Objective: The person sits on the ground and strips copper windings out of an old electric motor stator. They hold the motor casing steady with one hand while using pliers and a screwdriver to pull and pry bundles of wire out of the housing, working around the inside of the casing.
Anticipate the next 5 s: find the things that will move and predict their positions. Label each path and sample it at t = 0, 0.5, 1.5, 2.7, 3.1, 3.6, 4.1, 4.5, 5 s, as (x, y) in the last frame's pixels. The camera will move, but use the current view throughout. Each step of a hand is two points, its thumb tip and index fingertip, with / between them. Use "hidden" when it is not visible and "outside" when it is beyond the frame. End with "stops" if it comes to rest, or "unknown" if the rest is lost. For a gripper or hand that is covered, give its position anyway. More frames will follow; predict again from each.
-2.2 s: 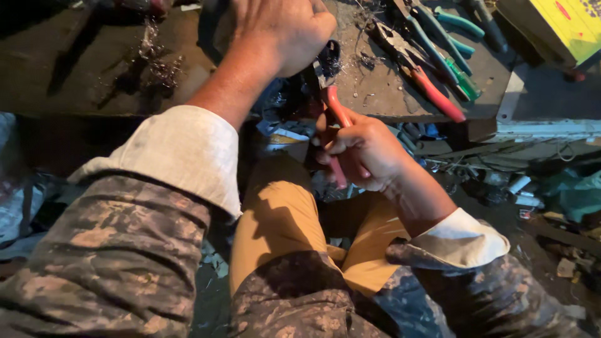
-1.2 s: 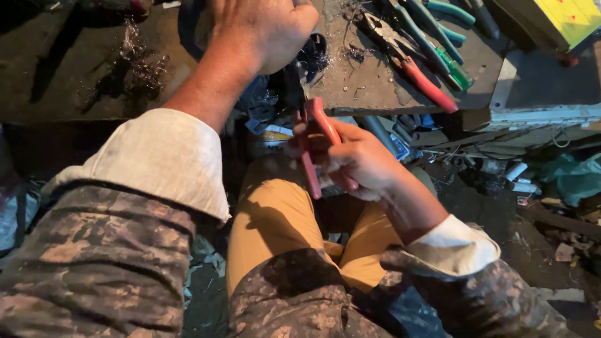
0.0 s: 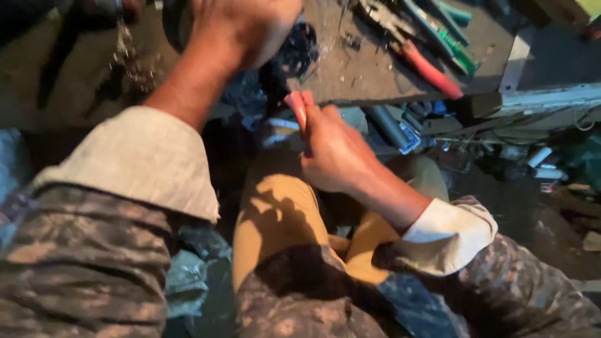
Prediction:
blue motor casing: (265, 48) (263, 48) (257, 43) (231, 20) (254, 36) (257, 43) (245, 27) stops
pliers with two red handles: (299, 107) (315, 138) (303, 125) outside (508, 17) stops
teal-handled cutters: (424, 19) (424, 19) (424, 19) (424, 19) (424, 19) (424, 19) (424, 19) outside (338, 152)
right hand: (310, 155)/(301, 88) (330, 183)/(301, 145) (300, 172)/(284, 143) outside (301, 105)/(307, 61) (274, 114)/(279, 60) (417, 27)/(436, 14) outside (362, 171)/(362, 177)

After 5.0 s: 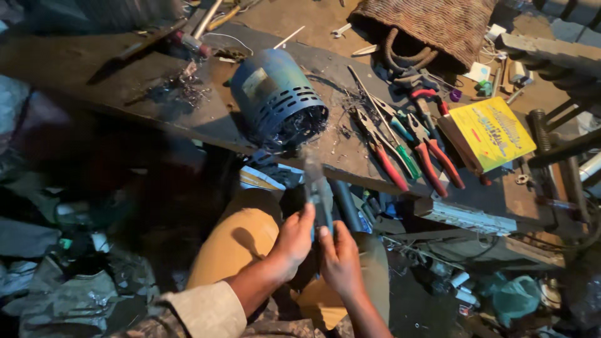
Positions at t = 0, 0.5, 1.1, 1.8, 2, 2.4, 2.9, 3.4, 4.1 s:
blue motor casing: (278, 99) (278, 99) (278, 99) (278, 99) (278, 99) (278, 99) (278, 99) (278, 99) (290, 103)
teal-handled cutters: (317, 195) (304, 158) (306, 134) (311, 152) (310, 156) (303, 164) (304, 166) (388, 137) (405, 129)
left hand: (311, 204)/(319, 224) (286, 166)/(284, 189) (294, 150)/(294, 174) (320, 147)/(316, 160) (334, 169)/(317, 184) (318, 169)/(294, 183) (297, 120)/(294, 128) (381, 84)/(374, 81) (318, 61)/(298, 41)
right hand: (322, 229)/(320, 236) (340, 189)/(350, 190) (343, 160)/(351, 162) (318, 192)/(317, 176) (328, 199)/(313, 193) (299, 204)/(287, 195) (297, 211)/(303, 204) (378, 189)/(383, 178) (373, 168)/(386, 155)

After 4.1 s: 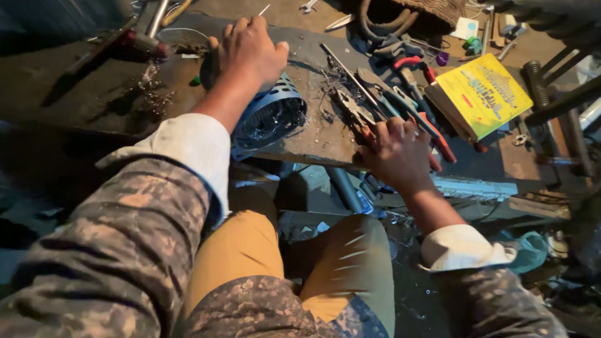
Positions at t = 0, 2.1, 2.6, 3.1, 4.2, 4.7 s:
pliers with one red handle and one bare handle: (364, 127) (295, 164) (306, 170) (305, 170) (313, 226) (316, 225)
right hand: (363, 150)/(375, 134) (294, 205)/(290, 179) (311, 210)/(311, 173) (314, 213)/(309, 184) (317, 257)/(303, 229) (319, 255)/(307, 227)

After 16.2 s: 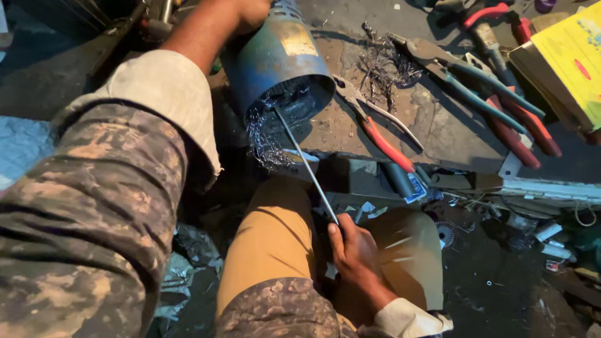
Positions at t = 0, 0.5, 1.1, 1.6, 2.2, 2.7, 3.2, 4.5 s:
blue motor casing: hidden (279, 65) (274, 62) (273, 63) (284, 62) (290, 79) (279, 77) (302, 78)
long green-handled screwdriver: (319, 190) (325, 187) (320, 188) (313, 190) (301, 194) (246, 189) (368, 237) (436, 110)
right hand: (332, 225)/(334, 225) (337, 229)/(345, 232) (332, 233)/(341, 237) (321, 234)/(326, 237) (312, 213)/(301, 218) (253, 189)/(248, 213) (369, 285)/(368, 260) (379, 139)/(390, 115)

